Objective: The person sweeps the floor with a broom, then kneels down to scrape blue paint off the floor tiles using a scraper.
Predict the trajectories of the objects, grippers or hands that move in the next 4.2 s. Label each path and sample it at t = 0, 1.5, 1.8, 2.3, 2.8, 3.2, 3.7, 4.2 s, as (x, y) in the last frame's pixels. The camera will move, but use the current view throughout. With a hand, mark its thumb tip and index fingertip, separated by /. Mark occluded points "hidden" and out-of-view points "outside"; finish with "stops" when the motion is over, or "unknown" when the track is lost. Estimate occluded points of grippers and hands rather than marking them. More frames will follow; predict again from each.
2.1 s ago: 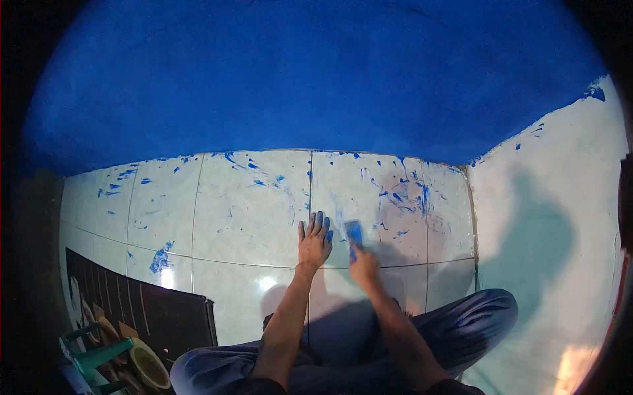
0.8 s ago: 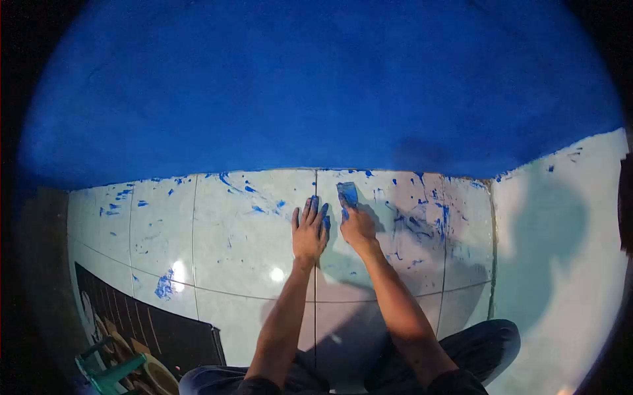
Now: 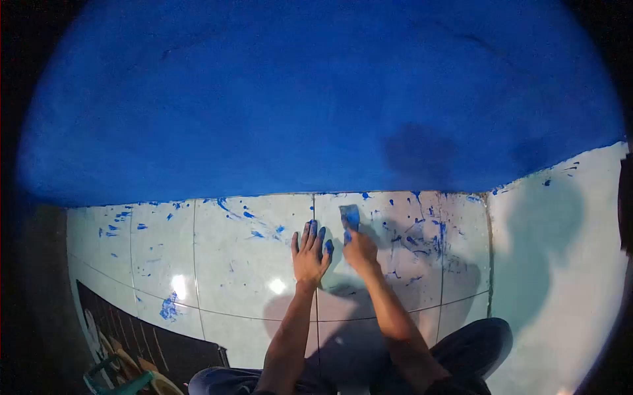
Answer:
blue paint-stained scraper: (350, 221) (396, 219) (392, 222) (411, 215) (419, 221) (414, 224) (399, 245) (388, 248)
left hand: (328, 244)/(322, 226) (358, 241)/(352, 225) (370, 239)/(368, 223) (393, 247)/(384, 214) (394, 242)/(394, 210) (392, 249)/(384, 216) (374, 254)/(367, 222) (362, 255)/(362, 228)
right hand: (349, 237)/(348, 218) (391, 237)/(392, 220) (388, 237)/(389, 219) (406, 235)/(408, 217) (414, 236)/(414, 218) (409, 243)/(409, 226) (394, 261)/(396, 247) (390, 262)/(387, 244)

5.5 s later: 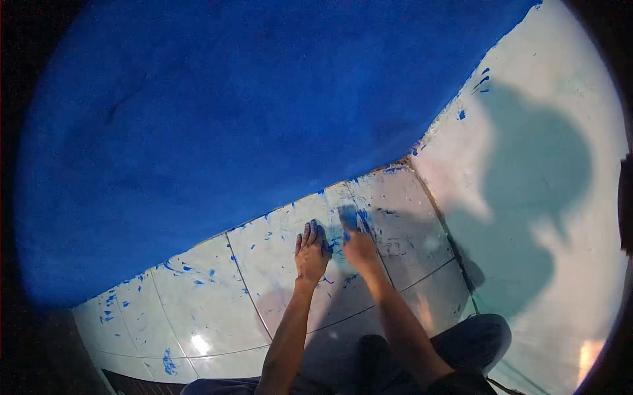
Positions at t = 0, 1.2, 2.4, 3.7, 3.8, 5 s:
blue paint-stained scraper: (348, 220) (350, 245) (365, 255) (372, 276) (369, 259) (358, 243)
left hand: (327, 246)/(320, 226) (318, 260)/(315, 244) (338, 274)/(329, 258) (338, 273)/(332, 257) (338, 273)/(333, 257) (324, 282)/(317, 260)
right hand: (349, 246)/(347, 228) (350, 262)/(350, 246) (363, 276)/(361, 258) (369, 293)/(369, 273) (367, 278)/(367, 261) (355, 267)/(356, 254)

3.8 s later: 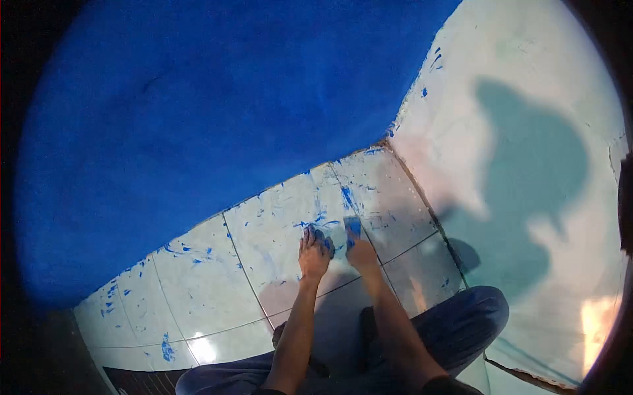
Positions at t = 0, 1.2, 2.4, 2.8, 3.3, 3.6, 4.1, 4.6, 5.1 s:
blue paint-stained scraper: (352, 230) (341, 216) (311, 232) (309, 250) (312, 262) (313, 269) (314, 243) (319, 263) (318, 238)
left hand: (324, 243)/(319, 229) (311, 253)/(304, 231) (295, 258)/(281, 232) (288, 265)/(272, 242) (293, 271)/(280, 250) (293, 274)/(282, 253) (290, 270)/(284, 254) (293, 266)/(285, 251) (296, 269)/(284, 249)
right hand: (351, 248)/(351, 232) (340, 238)/(341, 227) (312, 250)/(309, 236) (313, 264)/(307, 247) (315, 275)/(311, 259) (314, 280)/(311, 266) (317, 265)/(312, 248) (320, 275)/(314, 256) (322, 262)/(316, 244)

